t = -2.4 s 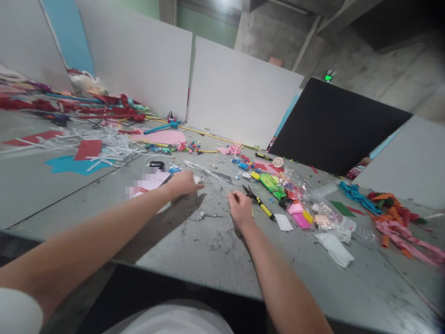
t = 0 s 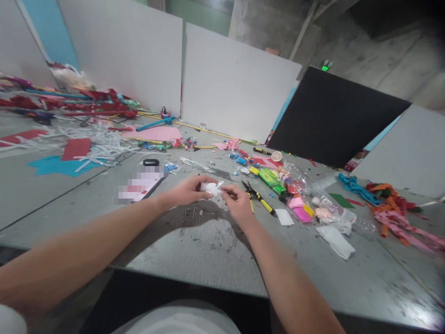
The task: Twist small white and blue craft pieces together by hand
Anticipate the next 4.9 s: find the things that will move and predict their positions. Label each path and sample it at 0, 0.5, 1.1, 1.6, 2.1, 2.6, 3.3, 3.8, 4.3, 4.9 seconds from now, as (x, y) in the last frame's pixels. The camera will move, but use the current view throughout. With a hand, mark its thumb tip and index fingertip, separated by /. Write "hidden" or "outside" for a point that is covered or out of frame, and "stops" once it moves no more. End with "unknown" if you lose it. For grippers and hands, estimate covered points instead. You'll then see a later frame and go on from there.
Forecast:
white clay in clear plastic wrapper: (211, 189) (211, 191) (209, 194) (213, 185) (207, 179) (210, 187) (210, 190) stops
left hand: (214, 193)/(214, 186) (213, 194)/(212, 190) (213, 199)/(213, 193) (212, 189)/(210, 188) (206, 182)/(205, 181) (208, 188)/(209, 187) (209, 191)/(210, 191) (209, 190)/(210, 190) (209, 192)/(210, 190) (212, 190)/(212, 189)
right hand: (219, 189)/(220, 189) (215, 194)/(216, 193) (211, 197)/(215, 198) (227, 184)/(227, 187) (233, 181)/(232, 185) (221, 188)/(222, 189) (219, 189)/(221, 190) (219, 190)/(221, 191) (214, 193)/(215, 193) (214, 195)/(215, 194)

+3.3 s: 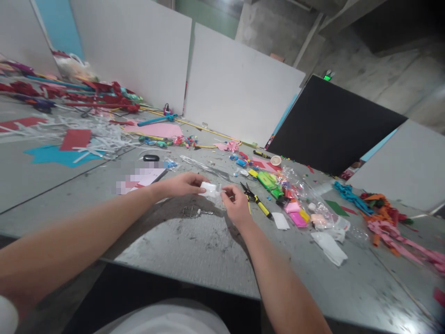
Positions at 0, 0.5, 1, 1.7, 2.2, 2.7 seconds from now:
right hand: (218, 189)/(220, 190) (218, 190)/(220, 191) (212, 193)/(214, 193) (212, 195)/(214, 194) (211, 194)/(214, 196) (238, 179)/(237, 182)

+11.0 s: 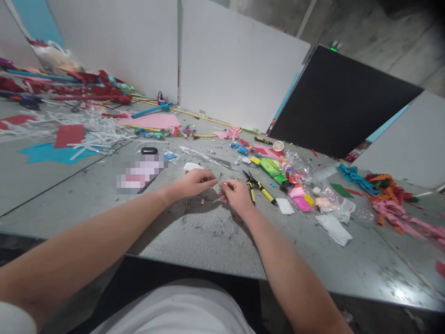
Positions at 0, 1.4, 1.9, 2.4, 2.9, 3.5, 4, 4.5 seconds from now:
small twisted silver wire frame: (199, 201) (199, 201) (214, 189) (215, 178) (217, 181) stops
small bit of white clay: (225, 185) (204, 200) (219, 189) (222, 181) (219, 180) (217, 180) (216, 182) hidden
right hand: (216, 183)/(218, 188) (204, 203)/(208, 203) (217, 187)/(221, 188) (219, 179)/(220, 182) (217, 178)/(216, 182) (215, 179)/(214, 181) (219, 175)/(217, 178) (230, 171)/(229, 174)

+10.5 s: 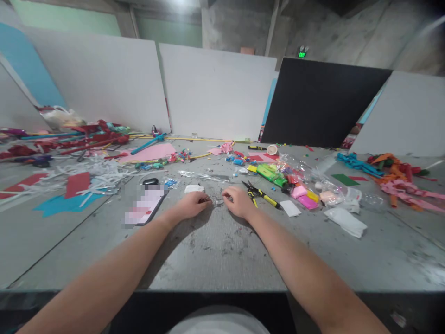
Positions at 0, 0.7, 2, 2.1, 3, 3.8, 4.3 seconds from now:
small blue clay packet: (170, 183) (170, 183) (170, 183) (170, 183) (170, 183) (195, 188) (213, 192)
right hand: (217, 193)/(220, 190) (220, 201)/(221, 196) (218, 199)/(219, 193) (214, 203)/(214, 195) (208, 210)/(211, 208) (207, 214)/(210, 211) (211, 200)/(211, 192)

